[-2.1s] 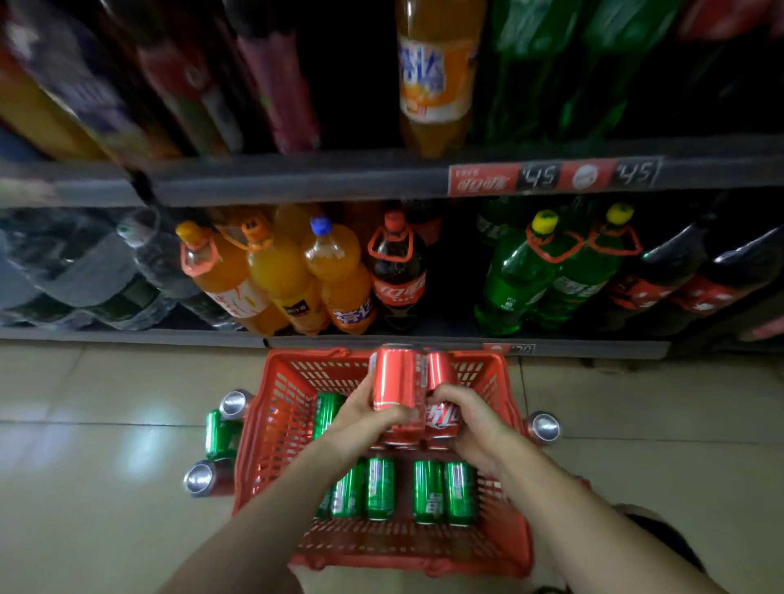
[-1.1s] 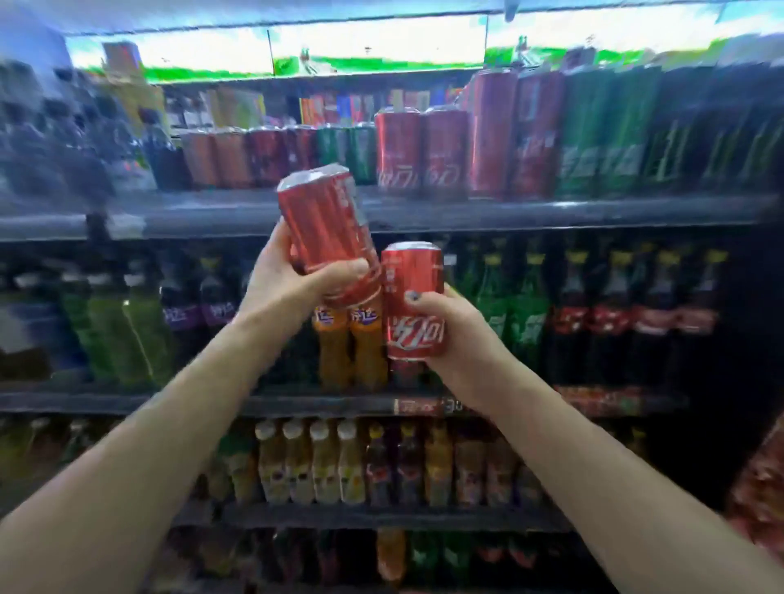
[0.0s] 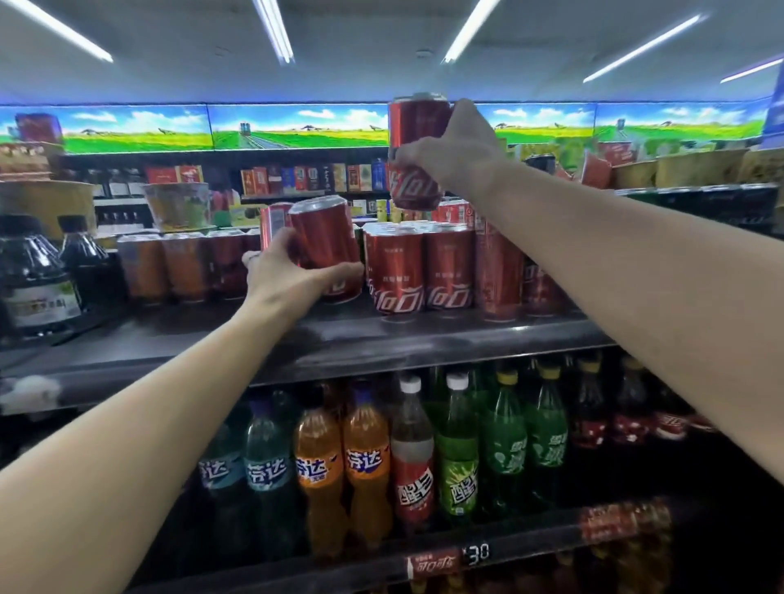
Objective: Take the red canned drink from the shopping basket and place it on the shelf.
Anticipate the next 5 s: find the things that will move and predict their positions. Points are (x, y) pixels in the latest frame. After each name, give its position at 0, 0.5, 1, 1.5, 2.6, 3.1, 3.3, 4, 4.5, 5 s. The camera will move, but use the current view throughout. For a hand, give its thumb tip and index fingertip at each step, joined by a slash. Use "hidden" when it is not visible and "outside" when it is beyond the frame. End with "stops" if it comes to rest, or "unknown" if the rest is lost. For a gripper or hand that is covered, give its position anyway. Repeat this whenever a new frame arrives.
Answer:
red cola can: (419, 152) (426, 175) (431, 179) (430, 178) (427, 197) stops
red cola can: (327, 249) (337, 248) (339, 247) (338, 247) (369, 138) (379, 171) (378, 178) stops
red cola can: (277, 228) (288, 232) (292, 232) (291, 232) (294, 239) (320, 273) (322, 276) stops
left hand: (368, 261)/(322, 236) (374, 268)/(330, 249) (377, 267)/(334, 250) (371, 271)/(335, 250) (305, 240)/(303, 236) (349, 281)/(293, 244) (349, 289)/(300, 247) (350, 286)/(308, 253) stops
right hand: (396, 151)/(437, 127) (409, 172)/(437, 132) (414, 179)/(445, 133) (411, 173)/(453, 111) (345, 106)/(381, 82) (355, 152)/(382, 132) (357, 157)/(379, 144) (362, 163)/(382, 134) (363, 162)/(371, 134) (365, 164)/(372, 125)

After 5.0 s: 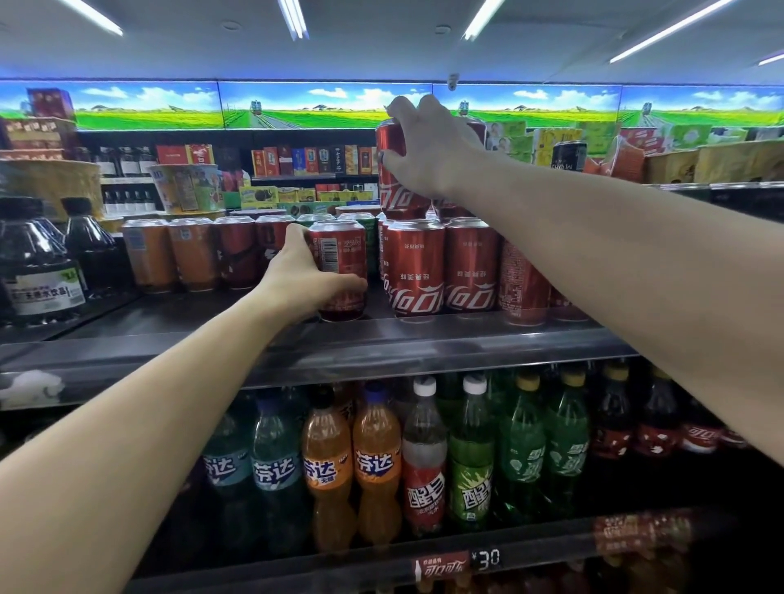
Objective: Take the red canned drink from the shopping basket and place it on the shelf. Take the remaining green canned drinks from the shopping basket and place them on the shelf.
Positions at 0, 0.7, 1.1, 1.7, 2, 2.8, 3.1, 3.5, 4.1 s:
red cola can: (403, 169) (427, 175) (427, 175) (427, 175) (427, 175) (427, 175) (427, 175) (427, 175) hidden
red cola can: (339, 269) (334, 215) (418, 121) (467, 161) (472, 160) (472, 159) (474, 159) (486, 168) hidden
left hand: (367, 283)/(322, 245) (373, 224)/(320, 178) (455, 152)/(399, 107) (460, 230)/(392, 187) (460, 243)/(399, 194) (454, 240)/(393, 192) (466, 242)/(394, 191) (436, 278)/(370, 209) outside
right hand: (384, 149)/(393, 106) (435, 115)/(437, 123) (409, 131)/(414, 122) (441, 144)/(477, 129) (448, 149)/(496, 125) (445, 158)/(506, 118) (443, 161)/(505, 121) (516, 131)/(543, 128) outside

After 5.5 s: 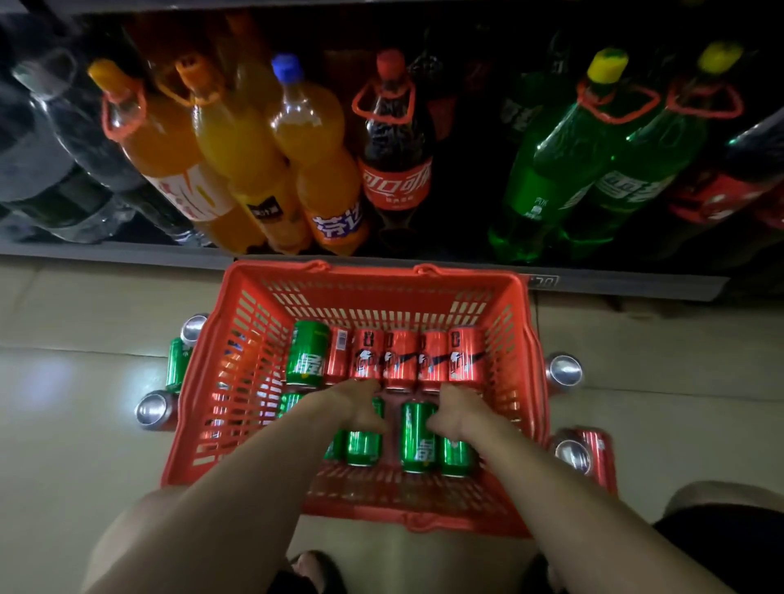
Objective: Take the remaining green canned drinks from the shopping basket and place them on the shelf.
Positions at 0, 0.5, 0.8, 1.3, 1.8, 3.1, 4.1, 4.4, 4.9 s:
green soda can: (457, 451) (454, 441) (444, 441) (436, 435) (447, 439) (429, 430) hidden hidden hidden
green soda can: (418, 436) (413, 433) (400, 431) (396, 425) (409, 426) (386, 407) hidden hidden hidden
left hand: (388, 428)/(381, 384) (375, 454)/(379, 390) (373, 460)/(378, 387) (399, 427)/(349, 383) (403, 435)/(367, 426) (377, 365)/(385, 392) unknown
right hand: (437, 423)/(438, 415) (434, 441)/(458, 396) (416, 440)/(436, 396) (402, 419)/(436, 410) (416, 418)/(452, 413) (408, 401)/(405, 402) unknown

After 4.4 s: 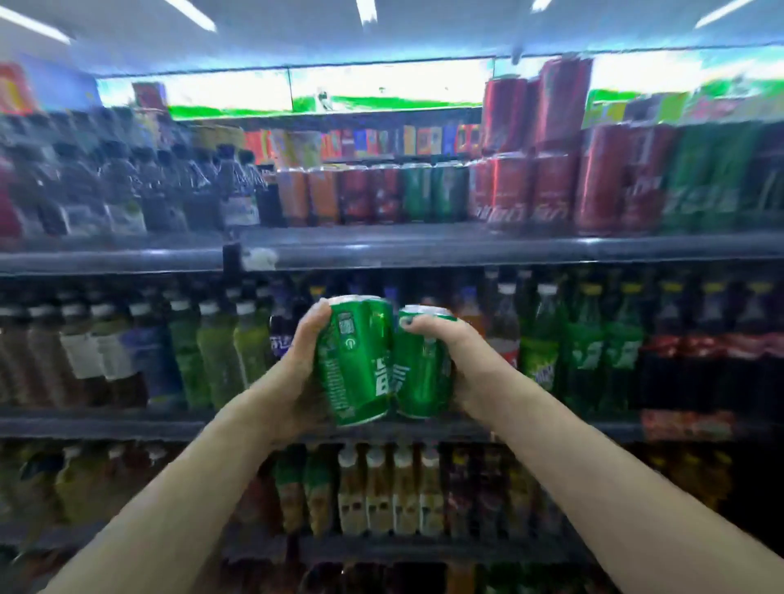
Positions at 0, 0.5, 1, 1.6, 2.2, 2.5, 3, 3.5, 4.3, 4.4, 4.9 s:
green soda can: (423, 361) (461, 186) (417, 175) (424, 192) (439, 188) (432, 184) (432, 180) (433, 176) (433, 176) (433, 176) hidden
green soda can: (356, 359) (374, 211) (344, 158) (359, 179) (362, 188) (365, 189) (373, 191) (415, 194) stops
green soda can: hidden hidden hidden hidden hidden (337, 161) (344, 166) (345, 187) (358, 191) (358, 190) (404, 190)
left hand: (329, 302)/(384, 316) (349, 146)/(398, 178) (350, 99)/(349, 128) (356, 118)/(347, 144) (359, 133)/(340, 157) (366, 139)/(343, 159) (375, 140)/(374, 176) (348, 190)/(360, 172) (363, 196)/(373, 183) (362, 197)/(370, 185) (406, 197)/(381, 170)
right hand: (401, 331)/(389, 326) (447, 148)/(446, 158) (393, 150)/(419, 149) (420, 198)/(447, 171) (436, 201)/(437, 198) (423, 202)/(417, 201) (365, 201)/(363, 181) (398, 194)/(443, 163) (407, 211)/(406, 205) (410, 211)/(408, 204) (396, 167)/(409, 173)

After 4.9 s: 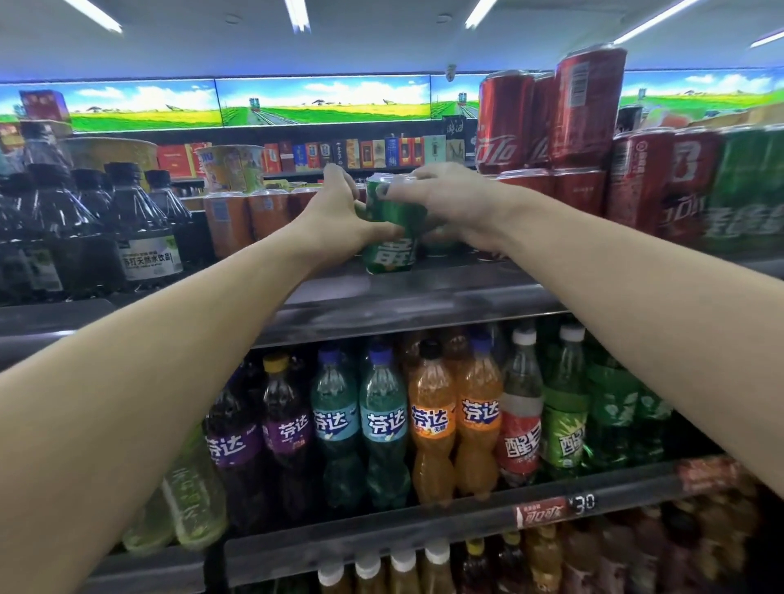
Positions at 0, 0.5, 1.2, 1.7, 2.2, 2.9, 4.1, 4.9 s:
green soda can: (391, 224) (431, 222) (451, 215) (452, 214) hidden hidden hidden hidden
left hand: (394, 233)/(357, 198) (407, 253)/(397, 223) (422, 256)/(384, 226) (409, 252)/(386, 217) (423, 536)/(421, 526) outside outside outside
right hand: (380, 194)/(393, 200) (435, 214)/(437, 188) (446, 248)/(430, 223) (447, 239)/(439, 238) (460, 505)/(452, 498) outside outside outside

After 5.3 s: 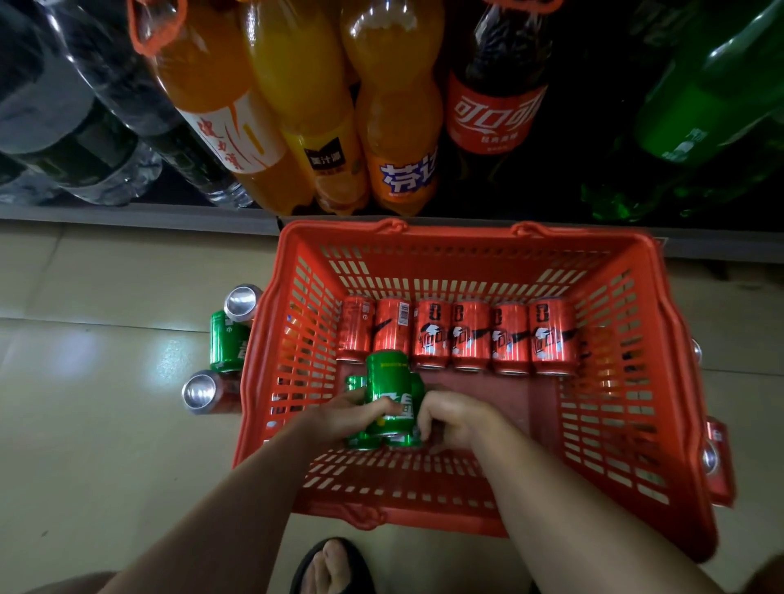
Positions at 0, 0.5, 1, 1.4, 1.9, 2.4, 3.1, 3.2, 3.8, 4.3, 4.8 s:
green soda can: (410, 413) (427, 401) hidden hidden hidden hidden hidden hidden hidden hidden hidden
green soda can: (360, 413) (377, 411) hidden hidden hidden hidden hidden hidden hidden hidden hidden
wide green can with yellow lettering: (390, 392) (394, 366) hidden hidden hidden hidden hidden hidden hidden hidden hidden
left hand: (403, 402)/(399, 402) (400, 380)/(404, 386) unknown
right hand: (424, 442)/(397, 419) (434, 438)/(404, 411) (555, 272)/(378, 127) unknown

